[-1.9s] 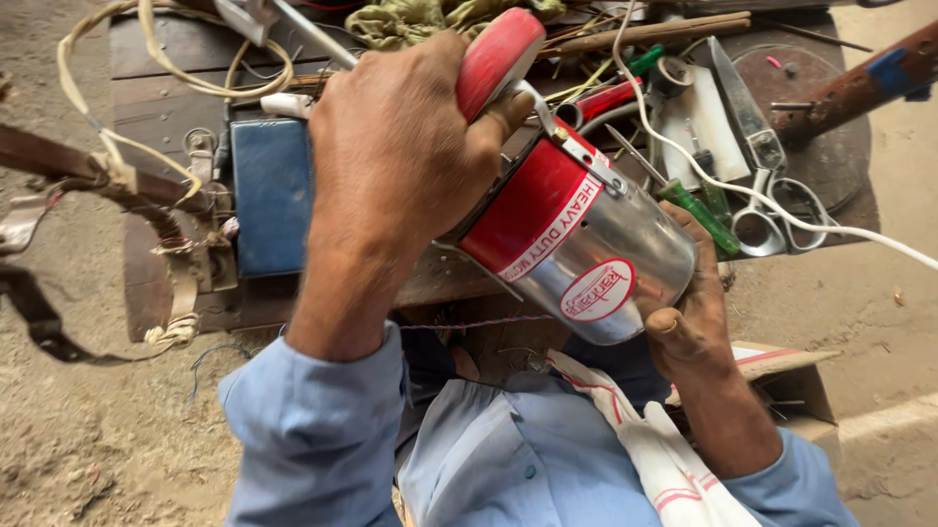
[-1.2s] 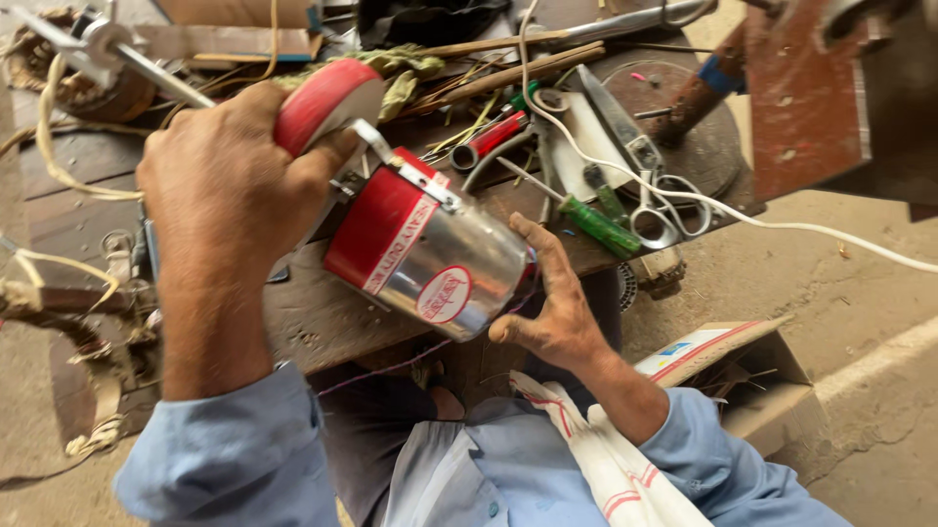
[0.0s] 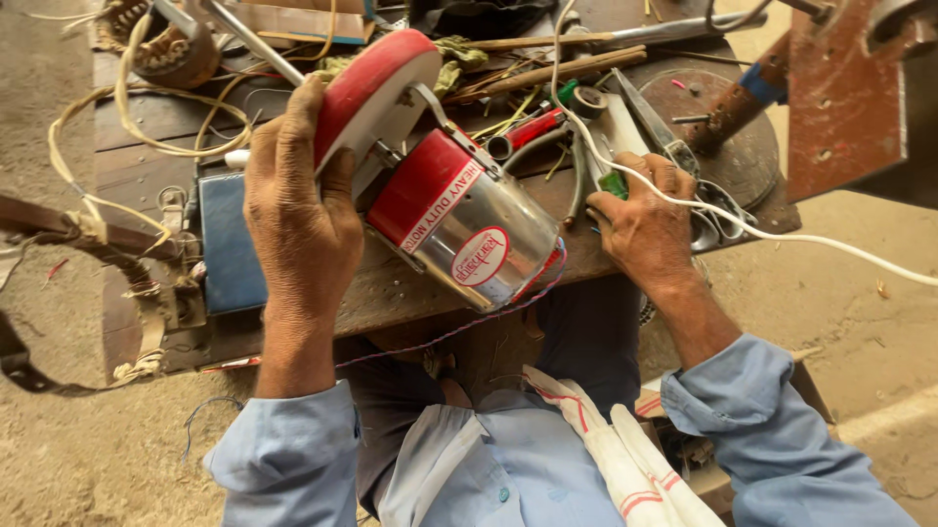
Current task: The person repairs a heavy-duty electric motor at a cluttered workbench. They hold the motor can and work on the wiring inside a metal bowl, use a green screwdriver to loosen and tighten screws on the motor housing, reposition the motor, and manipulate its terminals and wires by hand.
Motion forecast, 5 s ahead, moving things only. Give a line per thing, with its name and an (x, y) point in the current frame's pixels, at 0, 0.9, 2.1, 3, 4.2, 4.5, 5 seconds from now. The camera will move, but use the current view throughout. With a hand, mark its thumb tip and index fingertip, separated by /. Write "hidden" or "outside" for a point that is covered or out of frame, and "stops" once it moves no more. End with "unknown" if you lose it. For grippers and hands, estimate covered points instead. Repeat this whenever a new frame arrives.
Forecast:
red and steel motor with round red base: (447, 209) (430, 213) (422, 221) (418, 214) stops
bright green screwdriver with long shaft: (611, 183) (614, 213) stops
left hand: (343, 149)/(316, 91) (338, 152)/(299, 92) (327, 174)/(282, 125) (330, 169)/(289, 128) (334, 164)/(293, 121) stops
right hand: (592, 214)/(593, 197) (478, 201)/(476, 182) (472, 212)/(466, 192) (470, 217)/(457, 191) (473, 214)/(448, 189) (479, 218)/(451, 190) (473, 214)/(461, 190)

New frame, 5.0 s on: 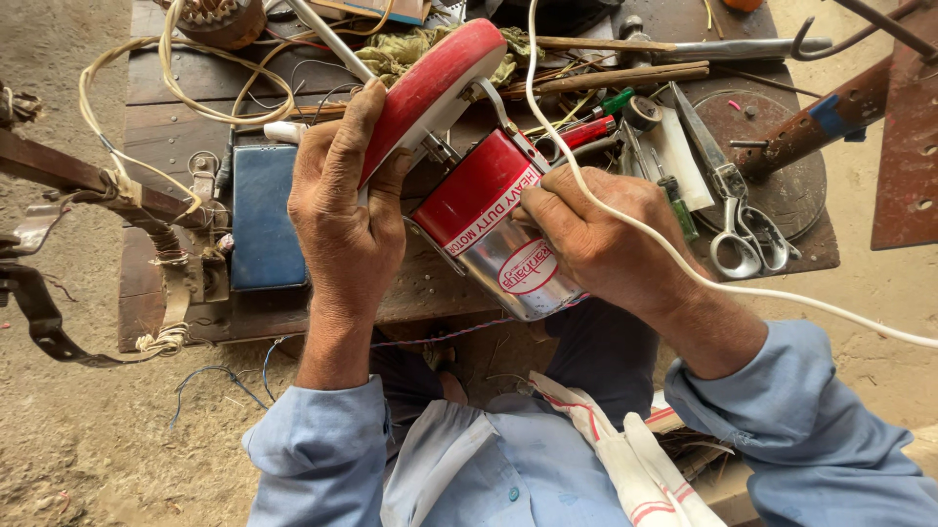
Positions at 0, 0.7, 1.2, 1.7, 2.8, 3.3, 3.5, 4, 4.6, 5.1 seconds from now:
red and steel motor with round red base: (491, 212) (489, 215) (490, 211) (490, 211) (496, 211) (520, 201) (514, 202) (520, 193) (509, 196) (511, 209)
dark green screwdriver with black collar: (676, 202) (676, 202) (676, 202) (676, 202) (676, 202) hidden hidden hidden (721, 251) (660, 219)
left hand: (404, 149)/(379, 100) (403, 154)/(375, 105) (403, 152)/(377, 101) (404, 150)/(376, 99) (416, 163)/(375, 103) (550, 214)/(548, 177) (531, 222)/(534, 189) (538, 224)/(540, 184) (548, 247)/(538, 185) (550, 253)/(545, 180)
right hand: (538, 222)/(532, 196) (515, 224)/(522, 199) (531, 221)/(531, 190) (536, 216)/(533, 189) (559, 203)/(544, 186) (607, 243)/(586, 211) (657, 182)/(646, 159) (691, 222)/(698, 207) (717, 262)/(731, 260) (669, 237)/(688, 209)

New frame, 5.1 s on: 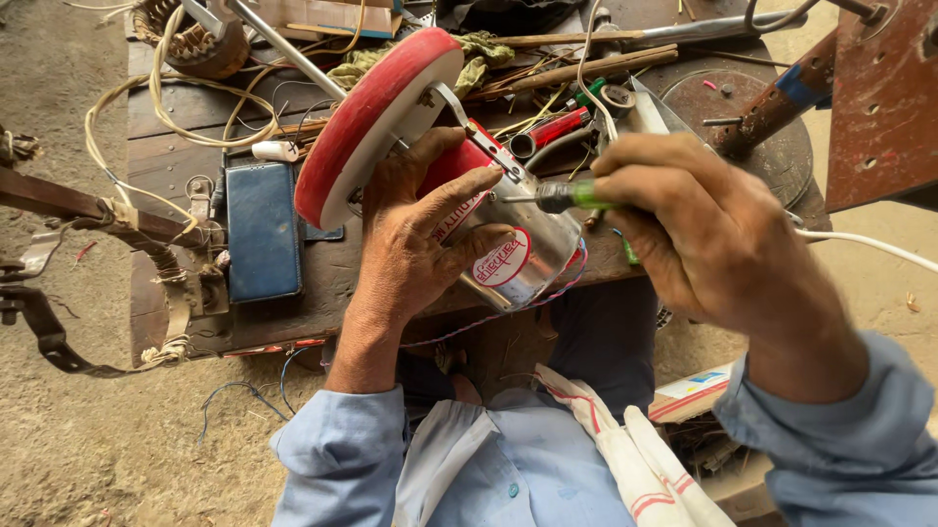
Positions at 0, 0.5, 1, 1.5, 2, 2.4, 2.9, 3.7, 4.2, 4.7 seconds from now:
red and steel motor with round red base: (469, 202) (467, 201) (463, 206) (464, 205) (463, 203) (460, 206) (457, 210) (455, 219) (449, 235) (466, 215)
dark green screwdriver with black collar: (572, 195) (536, 166) (521, 167) (513, 173) (530, 163) (511, 182) (516, 186) (596, 241) (633, 266) (596, 275)
left hand: (512, 241)/(497, 172) (510, 241)/(498, 178) (510, 245)/(492, 187) (509, 243)/(492, 189) (510, 244)/(486, 165) (511, 243)/(473, 154) (503, 254)/(463, 159) (498, 259)/(455, 156) (443, 208)/(401, 182) (440, 181)/(422, 177)
right hand: (607, 214)/(614, 185) (585, 178)/(554, 154) (562, 193)/(535, 156) (556, 202)/(508, 155) (530, 193)/(520, 126) (537, 228)/(482, 154) (516, 234)/(485, 170) (502, 212)/(501, 185) (647, 231)/(657, 215) (558, 281)/(557, 263)

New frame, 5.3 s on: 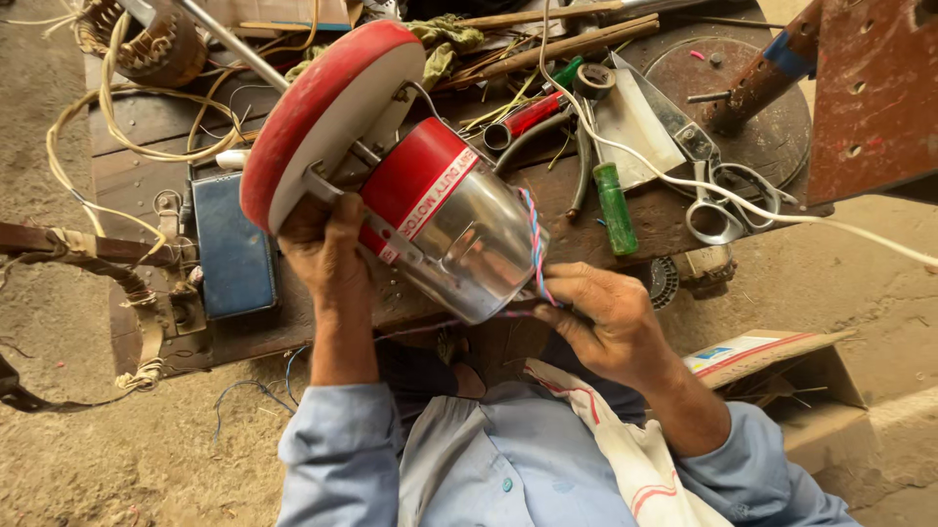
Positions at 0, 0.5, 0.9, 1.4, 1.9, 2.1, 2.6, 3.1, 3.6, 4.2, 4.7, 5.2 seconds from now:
red and steel motor with round red base: (432, 205) (410, 229) (401, 238) (388, 236) (385, 238) (386, 239) (424, 213) (455, 215) (456, 216) (493, 180) (435, 225) (435, 225)
dark green screwdriver with black collar: (572, 307) hidden hidden hidden (596, 260) (587, 253) (619, 274) (511, 271) (468, 245) hidden hidden hidden
left hand: (352, 207)/(339, 188) (302, 227)/(307, 216) (292, 235)/(292, 211) (287, 223)/(302, 213) (285, 228)/(292, 211) (284, 225)/(293, 213) (332, 191)/(341, 182) (430, 142)/(396, 169) (443, 140)/(422, 143) (429, 156)/(416, 156) (323, 311)/(315, 305) (319, 318)/(314, 315)
right hand: (544, 308)/(544, 289) (716, 200)/(698, 204) (645, 279)/(644, 237) (507, 261)/(506, 253) (540, 243)/(548, 231) (539, 238)/(540, 231) (648, 267)/(598, 244) (540, 271)/(489, 255) (491, 259)/(435, 246) (355, 251)/(356, 251) (437, 207)/(446, 196) unknown

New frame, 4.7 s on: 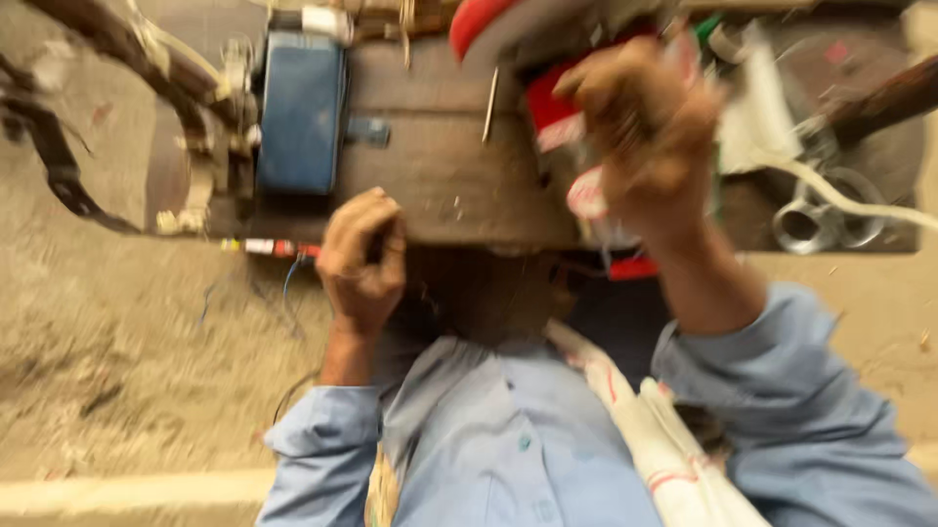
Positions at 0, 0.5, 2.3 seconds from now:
left hand: (396, 206)/(392, 197) (379, 216)/(377, 211) (315, 298)/(316, 293)

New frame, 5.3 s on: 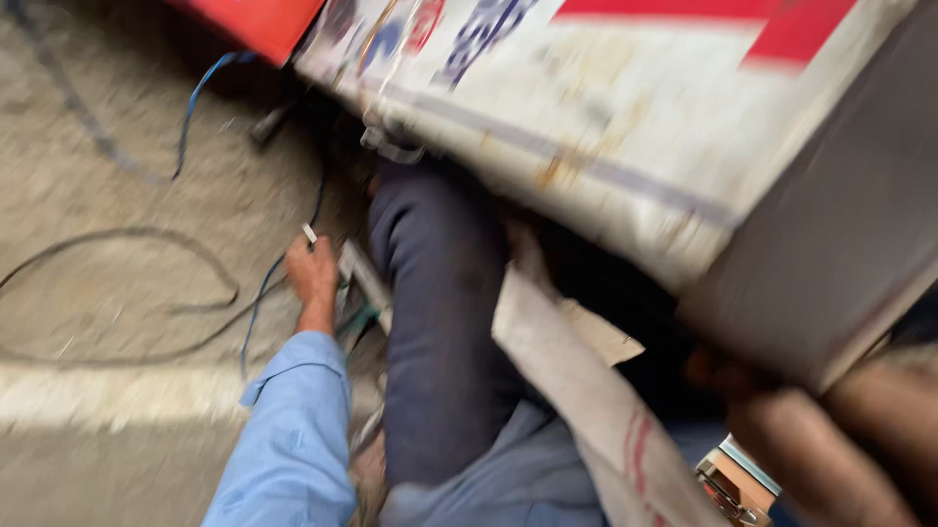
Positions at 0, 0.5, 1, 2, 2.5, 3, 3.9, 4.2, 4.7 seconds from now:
dark green screwdriver with black collar: (311, 240) (319, 363) outside outside outside outside outside outside outside
left hand: (325, 207)/(314, 214) (342, 342)/(321, 316) outside outside outside outside outside outside outside

